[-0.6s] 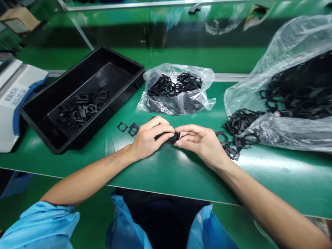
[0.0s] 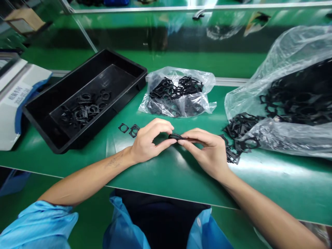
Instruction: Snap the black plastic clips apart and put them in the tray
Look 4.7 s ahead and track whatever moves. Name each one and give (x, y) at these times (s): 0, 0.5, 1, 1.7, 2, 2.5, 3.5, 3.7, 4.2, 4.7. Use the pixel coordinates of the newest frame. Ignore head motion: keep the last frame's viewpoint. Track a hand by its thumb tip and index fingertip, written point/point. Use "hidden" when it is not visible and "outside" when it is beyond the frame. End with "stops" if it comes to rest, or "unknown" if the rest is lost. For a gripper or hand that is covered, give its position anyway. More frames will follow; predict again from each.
left hand: (176, 140)/(172, 135) (174, 134)/(169, 133) (173, 135)/(174, 136) (174, 136)/(172, 133) (177, 139)/(172, 140) (178, 138)/(172, 136) (178, 139)/(175, 137) (177, 139)/(175, 137) (177, 143)/(175, 140) (176, 147)/(175, 144)
right hand: (178, 140)/(178, 140) (180, 139)/(178, 139) (180, 139)/(184, 142) (183, 139)/(181, 139) (186, 141)/(180, 140) (180, 143)/(181, 142) (178, 139)/(180, 137) (179, 139)/(180, 140) (178, 141)/(181, 148) (178, 142)/(179, 148)

